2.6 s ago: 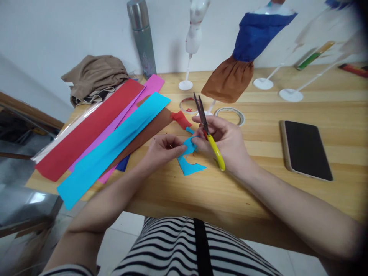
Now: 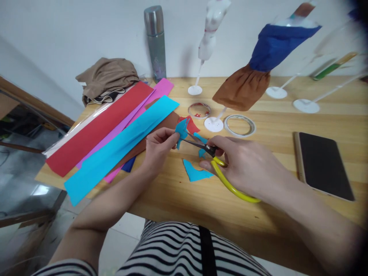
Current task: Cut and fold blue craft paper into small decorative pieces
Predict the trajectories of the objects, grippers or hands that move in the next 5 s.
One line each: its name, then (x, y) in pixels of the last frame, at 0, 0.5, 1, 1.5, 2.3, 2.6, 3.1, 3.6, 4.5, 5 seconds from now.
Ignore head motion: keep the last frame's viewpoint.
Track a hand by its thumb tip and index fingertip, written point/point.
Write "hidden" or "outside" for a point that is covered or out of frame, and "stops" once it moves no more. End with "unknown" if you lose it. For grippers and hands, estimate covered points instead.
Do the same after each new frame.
small light blue paper piece: (182, 130) (182, 130) (183, 130) (185, 132) (189, 136) (189, 137) (191, 138) (194, 140) (192, 140) (192, 138)
left hand: (182, 132)/(179, 139) (185, 132)/(179, 138) (185, 133)/(179, 138) (190, 136)/(183, 140) (194, 142)/(186, 143) (193, 141)/(185, 143) (197, 142)/(187, 146) (200, 145)/(188, 150) (197, 144)/(189, 144) (193, 140)/(188, 142)
right hand: (201, 160)/(206, 150) (199, 159)/(205, 148) (201, 158)/(206, 147) (198, 159)/(205, 150) (197, 159)/(202, 149) (202, 158)/(206, 147) (201, 158)/(207, 150) (201, 159)/(204, 150) (200, 160)/(198, 150) (197, 160)/(200, 155)

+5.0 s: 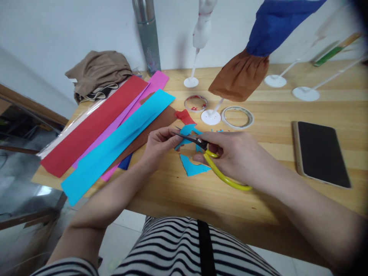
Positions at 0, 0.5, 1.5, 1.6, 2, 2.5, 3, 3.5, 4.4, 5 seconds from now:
left hand: (187, 135)/(183, 136) (191, 139)/(184, 143) (185, 143)/(182, 146) (185, 144)/(182, 146) (185, 144)/(179, 146) (186, 144)/(181, 147) (186, 143)/(181, 146) (180, 137)/(178, 137) (188, 140)/(182, 141) (188, 141)/(180, 141)

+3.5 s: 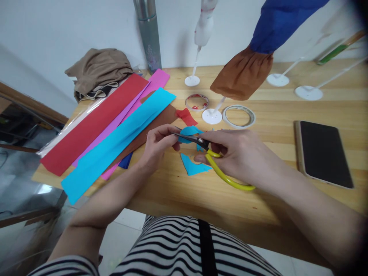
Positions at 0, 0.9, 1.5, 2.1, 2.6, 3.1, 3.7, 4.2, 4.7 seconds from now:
small light blue paper piece: (187, 133) (186, 132) (186, 132) (180, 134) (183, 133) (180, 132) stops
left hand: (181, 136)/(179, 136) (190, 139)/(183, 140) (189, 140)/(181, 140) (196, 145)/(187, 143) (190, 140)/(179, 141) (193, 143)/(185, 143) (192, 140)/(184, 140) stops

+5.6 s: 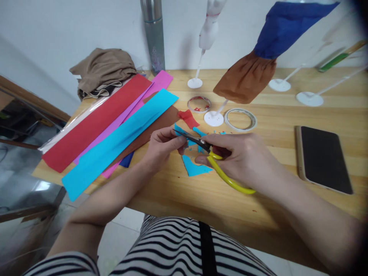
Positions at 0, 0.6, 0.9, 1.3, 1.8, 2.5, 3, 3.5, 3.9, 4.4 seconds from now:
small light blue paper piece: (180, 132) (180, 131) (179, 131) (180, 131) (179, 133) (180, 133) (182, 135) (183, 135) (184, 137) (184, 138)
right hand: (193, 148)/(203, 155) (193, 148)/(197, 152) (192, 147)/(195, 150) (190, 148)/(199, 155) (191, 150)/(202, 156) (189, 148)/(203, 156) (190, 150)/(206, 157) (188, 149)/(200, 155) stops

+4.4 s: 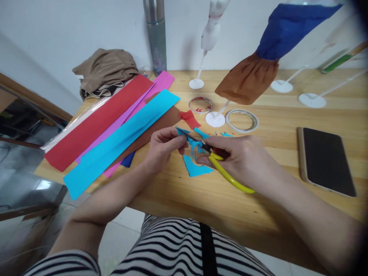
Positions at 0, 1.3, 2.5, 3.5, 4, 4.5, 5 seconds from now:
scissors with yellow and red handles: (214, 154) (216, 153) (216, 156) (216, 153) (223, 171) stops
small light blue paper piece: (186, 138) (189, 140) (189, 144) (194, 143) (193, 147) (191, 148) (196, 140)
left hand: (192, 135)/(185, 144) (192, 137)/(184, 144) (194, 145)/(186, 147) (194, 140)/(185, 145) (197, 154)/(186, 156) (193, 155)/(183, 155) (198, 142)/(192, 148)
right hand: (191, 150)/(204, 157) (192, 148)/(216, 159) (189, 152)/(217, 159) (221, 153)/(210, 147) (191, 141)/(196, 149) (187, 160)/(195, 158) (188, 151)/(201, 148)

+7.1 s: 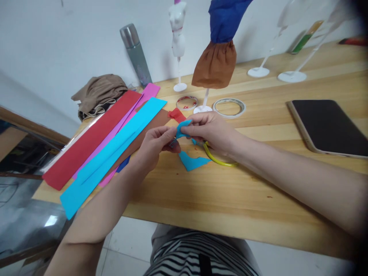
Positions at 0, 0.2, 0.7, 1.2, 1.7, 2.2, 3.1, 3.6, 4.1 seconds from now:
left hand: (185, 126)/(179, 139) (188, 130)/(182, 142) (180, 122)/(181, 139) (181, 125)/(175, 135) (182, 130)/(172, 127) (177, 135)/(176, 131) (177, 144)/(177, 147) (180, 145)/(179, 146) (175, 133)/(175, 137)
right hand: (176, 131)/(184, 135) (179, 130)/(188, 135) (178, 132)/(185, 135) (179, 131)/(186, 133) (178, 128)/(178, 131) (183, 136)/(175, 142) (190, 133)/(178, 128) (183, 133)/(189, 135) (186, 132)/(183, 126)

